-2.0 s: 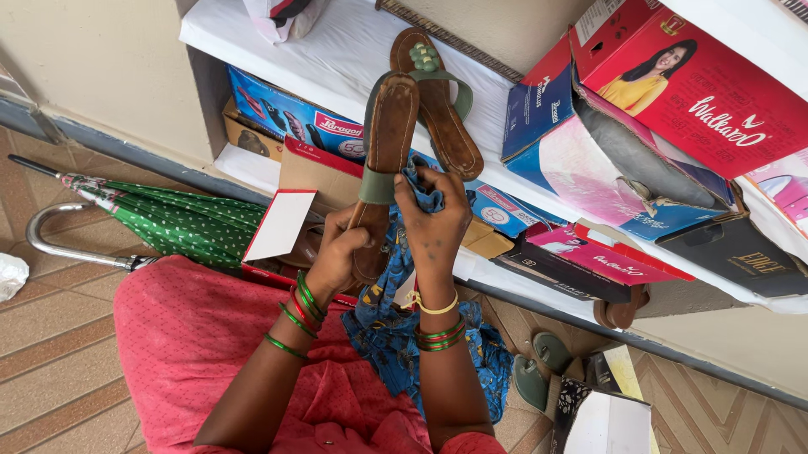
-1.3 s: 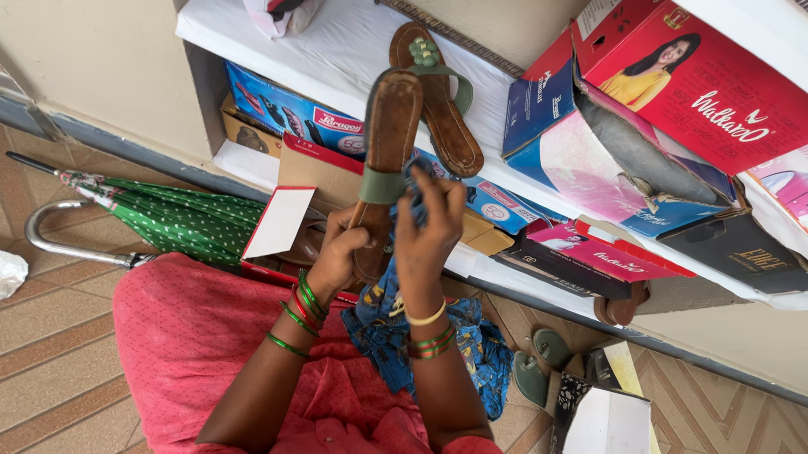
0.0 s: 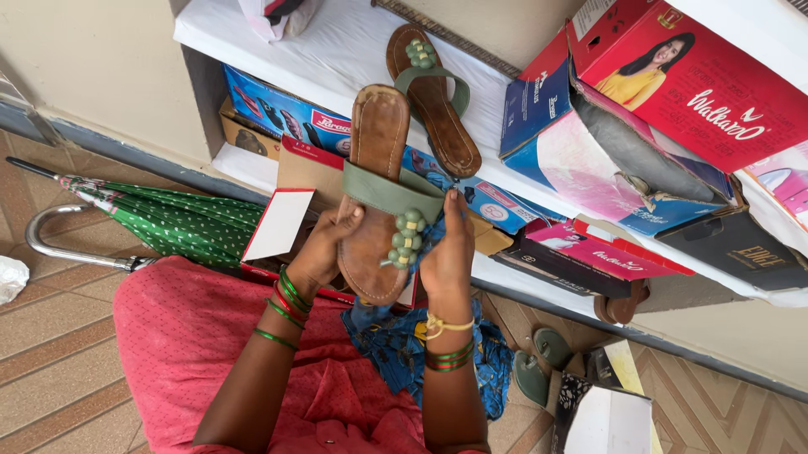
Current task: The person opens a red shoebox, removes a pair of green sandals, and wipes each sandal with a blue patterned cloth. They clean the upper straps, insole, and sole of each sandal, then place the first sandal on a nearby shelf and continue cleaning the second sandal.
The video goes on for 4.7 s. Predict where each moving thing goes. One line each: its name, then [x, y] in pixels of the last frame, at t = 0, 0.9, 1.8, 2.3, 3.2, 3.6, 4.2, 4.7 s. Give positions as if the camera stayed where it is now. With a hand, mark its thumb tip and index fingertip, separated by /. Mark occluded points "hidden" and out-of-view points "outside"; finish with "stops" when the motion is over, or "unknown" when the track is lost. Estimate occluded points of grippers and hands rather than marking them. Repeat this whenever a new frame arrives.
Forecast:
green-strapped brown sandal: [379, 195] [389, 208] [391, 199] [394, 217] [386, 210] [392, 216] stops
blue patterned cloth: [401, 334] [399, 339] [396, 336] [408, 337] [405, 333] [406, 323] stops
left hand: [359, 212]/[376, 207] [378, 214]/[377, 204] [381, 213]/[381, 214] [398, 234]/[394, 221] [386, 238]/[379, 223] [390, 242]/[380, 230] stops
right hand: [458, 200]/[449, 189] [403, 213]/[422, 201] [429, 205]/[431, 193] [421, 215]/[412, 189] [406, 195]/[401, 185] [433, 165]/[430, 148] [443, 158]/[453, 136] [435, 161]/[444, 142]

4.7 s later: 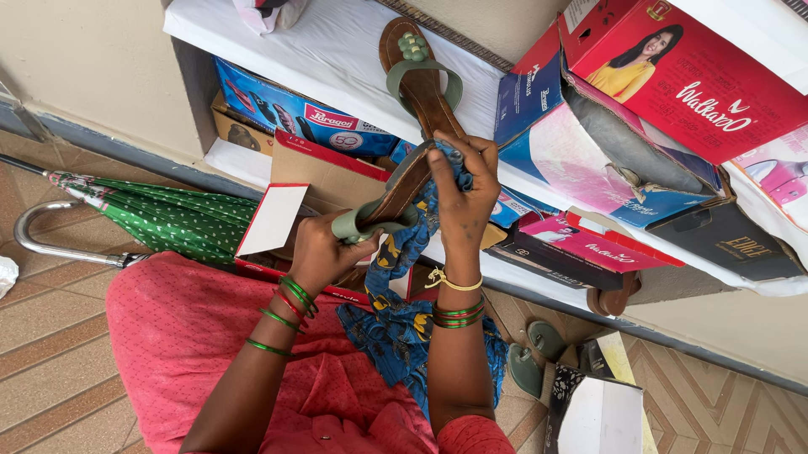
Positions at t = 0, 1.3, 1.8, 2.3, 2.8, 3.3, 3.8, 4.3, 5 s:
green-strapped brown sandal: [389, 208] [375, 210] stops
left hand: [381, 239]/[371, 220] [367, 245]/[357, 210] [368, 246]/[356, 212] [367, 246]/[354, 211] [367, 248]/[352, 214] [366, 247]/[354, 213] [368, 244]/[355, 213] [369, 246]/[356, 215] [372, 251]/[356, 218]
right hand: [427, 153]/[437, 135] [424, 156]/[422, 142] [421, 161]/[420, 145] [421, 159]/[419, 145] [418, 161]/[416, 147] [412, 160]/[414, 147] [410, 160]/[413, 147] stops

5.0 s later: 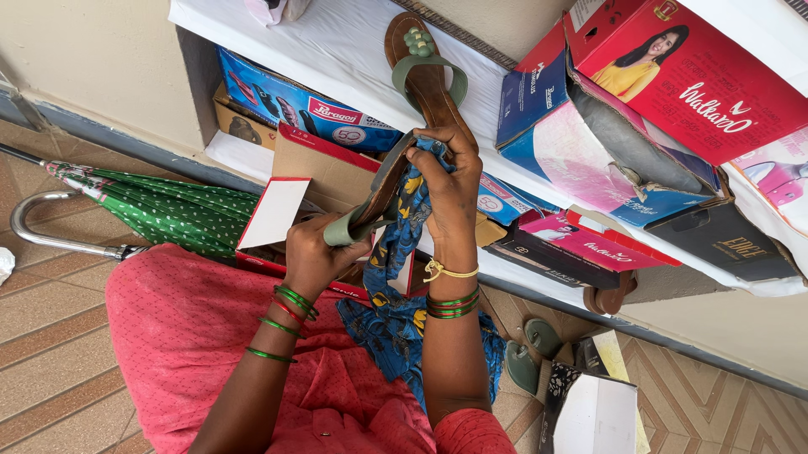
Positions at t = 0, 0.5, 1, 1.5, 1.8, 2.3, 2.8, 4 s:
blue patterned cloth: [394, 305] [394, 306] [398, 306] [398, 307] [398, 308] [407, 322] [404, 319] [415, 314]
left hand: [376, 246]/[361, 212] [376, 238]/[366, 219] [378, 235]/[370, 218] [379, 236]/[369, 218] [378, 236]/[367, 222] [370, 233]/[364, 216] [375, 238]/[367, 224] [367, 203]/[357, 179]
right hand: [412, 153]/[415, 139] [406, 151]/[412, 135] [399, 148]/[410, 132] [403, 147]/[412, 131] [407, 146]/[413, 127] [386, 213]/[370, 196] [410, 163]/[404, 138] [457, 201]/[460, 192]

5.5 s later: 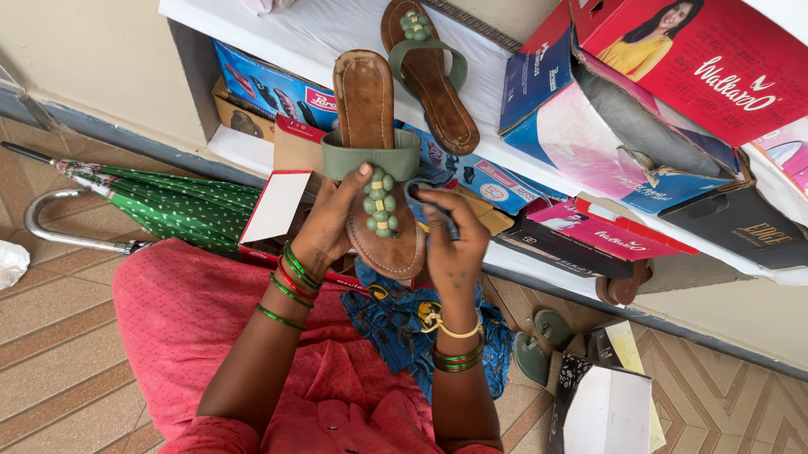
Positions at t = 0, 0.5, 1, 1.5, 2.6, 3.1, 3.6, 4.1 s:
green-strapped brown sandal: [374, 165] [365, 137] [362, 140] [358, 133] [347, 128] [345, 130] [339, 136] [343, 139]
blue patterned cloth: [412, 322] [406, 319] [437, 318] [399, 311] [394, 314] [396, 312] [406, 311] [390, 309]
left hand: [364, 165]/[372, 151] [373, 150]/[361, 124] [363, 144]/[364, 136] [365, 139]/[367, 133] [367, 143]/[365, 129] [368, 148]/[362, 130] [357, 146]/[349, 129] [354, 149]/[361, 142]
right hand: [420, 204]/[421, 192] [404, 211]/[411, 202] [365, 216]/[360, 193] [388, 228]/[386, 208] [391, 218]/[400, 200] [386, 189]/[403, 189] [417, 201]/[425, 199] [379, 205]/[398, 199]

